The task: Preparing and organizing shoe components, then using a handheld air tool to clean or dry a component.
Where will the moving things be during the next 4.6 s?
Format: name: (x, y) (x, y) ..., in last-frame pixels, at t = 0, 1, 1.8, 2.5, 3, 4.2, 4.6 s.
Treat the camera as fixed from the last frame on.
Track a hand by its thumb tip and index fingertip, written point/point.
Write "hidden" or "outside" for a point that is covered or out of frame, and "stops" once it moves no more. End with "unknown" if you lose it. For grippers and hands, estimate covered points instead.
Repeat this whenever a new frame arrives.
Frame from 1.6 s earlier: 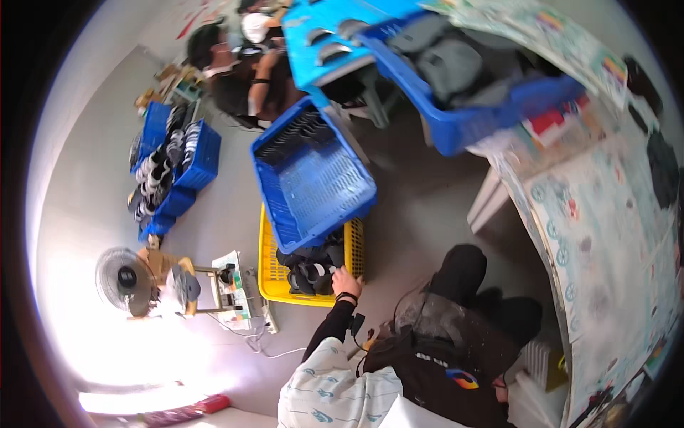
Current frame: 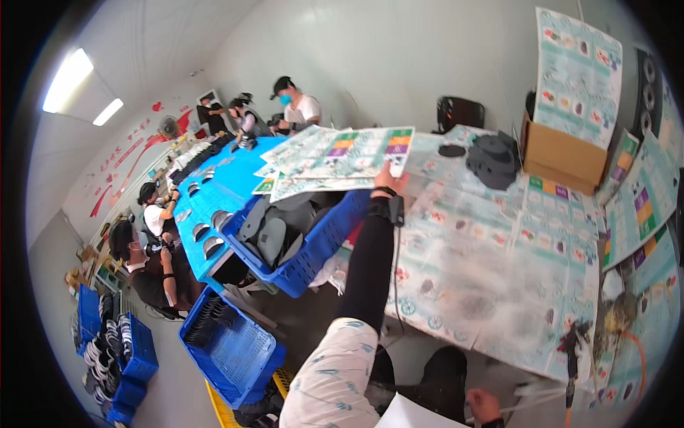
printed paper sheet with purple, orange and green blocks: (347, 158) (235, 235) (234, 242) stops
black curved shoe component with white patch: hidden hidden hidden hidden (323, 345) (357, 355) (348, 357)
left hand: (372, 162)/(366, 157) (210, 292)/(216, 286) outside (275, 417)/(271, 420) (329, 357)/(322, 358) (345, 364)/(341, 356) (336, 364)/(336, 358)
right hand: (460, 393)/(460, 389) (465, 377)/(464, 375) (410, 375)/(409, 372) (363, 373)/(363, 371) (326, 368)/(326, 334) (367, 364)/(369, 341) (353, 371)/(355, 346)

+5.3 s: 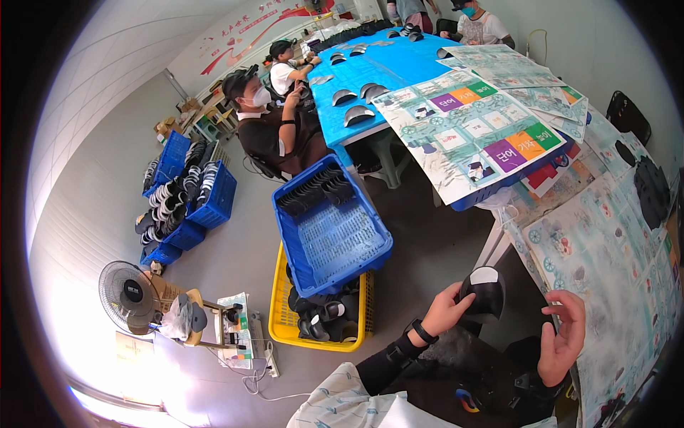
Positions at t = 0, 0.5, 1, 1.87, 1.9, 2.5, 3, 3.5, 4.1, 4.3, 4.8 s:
black curved shoe component with white patch: (484, 291) (477, 291) (476, 293) (465, 288) (464, 290) (443, 274) (459, 285) (488, 301) (486, 296) (480, 292) (447, 289)
left hand: (473, 294)/(473, 284) (467, 292)/(467, 282) (465, 293)/(464, 285) (459, 288)/(457, 285) (458, 290)/(455, 288) (431, 273)/(438, 264) (450, 290)/(442, 290) (480, 307)/(475, 297) (481, 307)/(479, 293) (469, 305)/(469, 294) (439, 292)/(439, 285)
right hand: (548, 323)/(560, 292) (537, 317)/(538, 302) (516, 317)/(524, 280) (595, 312)/(584, 281) (589, 281)/(566, 232) (624, 323)/(624, 263) unknown

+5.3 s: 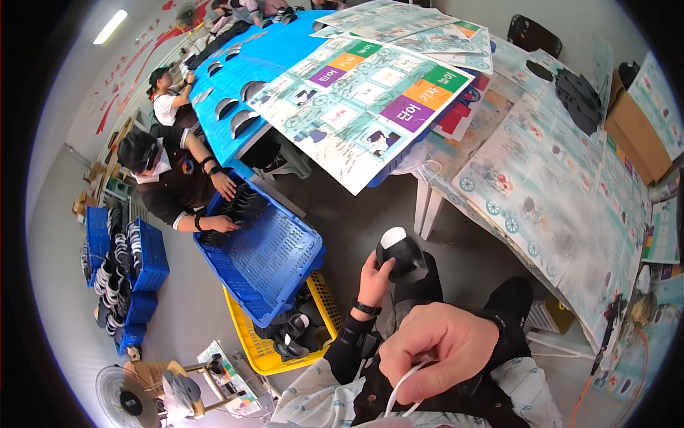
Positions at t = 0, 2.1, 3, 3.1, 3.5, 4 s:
black curved shoe component with white patch: (401, 254) (435, 292) (481, 262) (484, 261) (489, 261) (495, 260)
left hand: (393, 257)/(392, 248) (451, 242)/(470, 256) (471, 268)/(468, 255) (474, 267)/(471, 253) (479, 267)/(477, 253) (485, 272)/(484, 252)

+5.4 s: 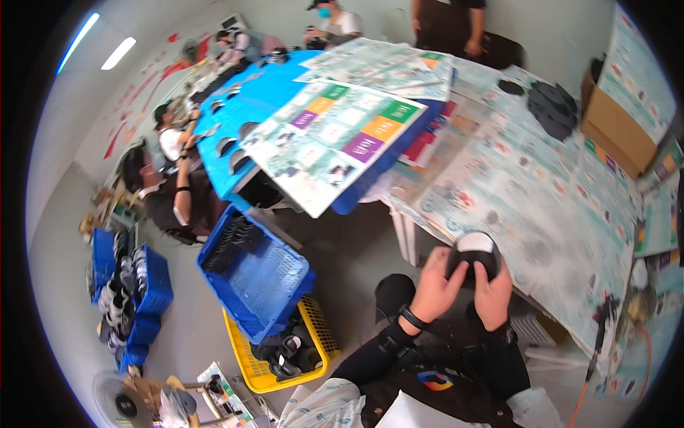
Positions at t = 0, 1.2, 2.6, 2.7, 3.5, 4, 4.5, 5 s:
black curved shoe component with white patch: (473, 257) (468, 219) (544, 253) (544, 253) (538, 255) stops
left hand: (461, 262)/(454, 250) (468, 227)/(458, 217) (527, 259)/(525, 246) (527, 259)/(525, 246) (520, 263)/(517, 250) (516, 263)/(512, 248) (471, 254)/(452, 213) (470, 255)/(458, 214)
right hand: (475, 258)/(483, 246) (589, 298)/(597, 289) (539, 257)/(541, 251) (539, 257)/(541, 250) (535, 258)/(537, 252) stops

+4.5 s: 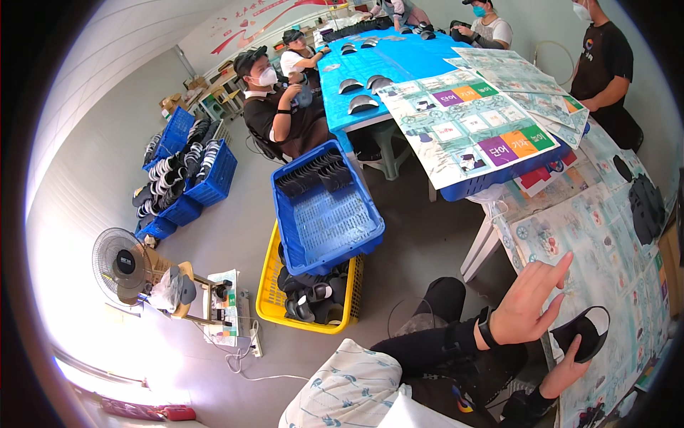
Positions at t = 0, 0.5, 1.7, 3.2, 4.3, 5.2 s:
black curved shoe component with white patch: (584, 333) (580, 332) (572, 331) (569, 325) (564, 321) (565, 317)
left hand: (556, 294)/(569, 251) (552, 296)/(567, 255) (557, 308)/(567, 291) (321, 221)/(367, 163) (355, 221)/(408, 172) (416, 231)/(389, 181)
right hand: (581, 335)/(585, 331) (578, 334)/(583, 330) (567, 332)/(572, 327) (567, 327)/(574, 323) (563, 322)/(569, 320) (561, 320)/(569, 315)

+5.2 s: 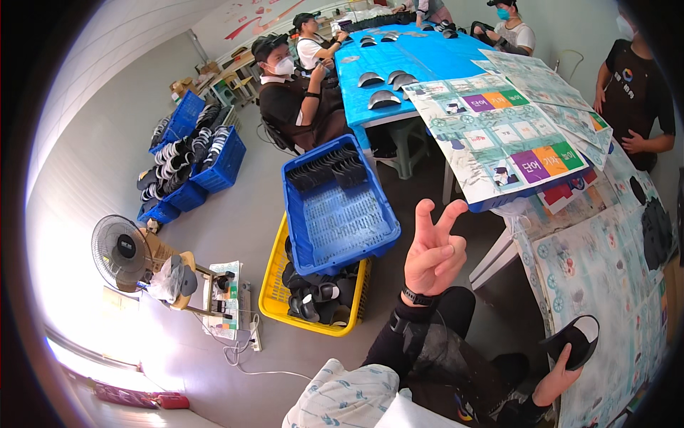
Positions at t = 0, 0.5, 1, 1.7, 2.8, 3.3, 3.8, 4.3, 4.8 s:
black curved shoe component with white patch: (575, 340) (574, 343) (572, 346) (570, 345) (570, 344) (569, 347) (565, 355) (568, 361) (573, 373)
left hand: (449, 251)/(426, 193) (450, 253)/(429, 195) (471, 259)/(481, 224) (466, 256)/(452, 185) (462, 256)/(435, 181) (483, 263)/(498, 222) (517, 327)/(528, 317) (353, 140)/(342, 132) (345, 134)/(341, 127)
right hand: (572, 343)/(579, 338) (570, 345)/(577, 341) (568, 349)/(576, 345) (568, 347)/(574, 343) (568, 346)/(574, 343) (566, 348)/(571, 345) (564, 357)/(569, 353) (568, 364)/(573, 359) (573, 376)/(579, 368)

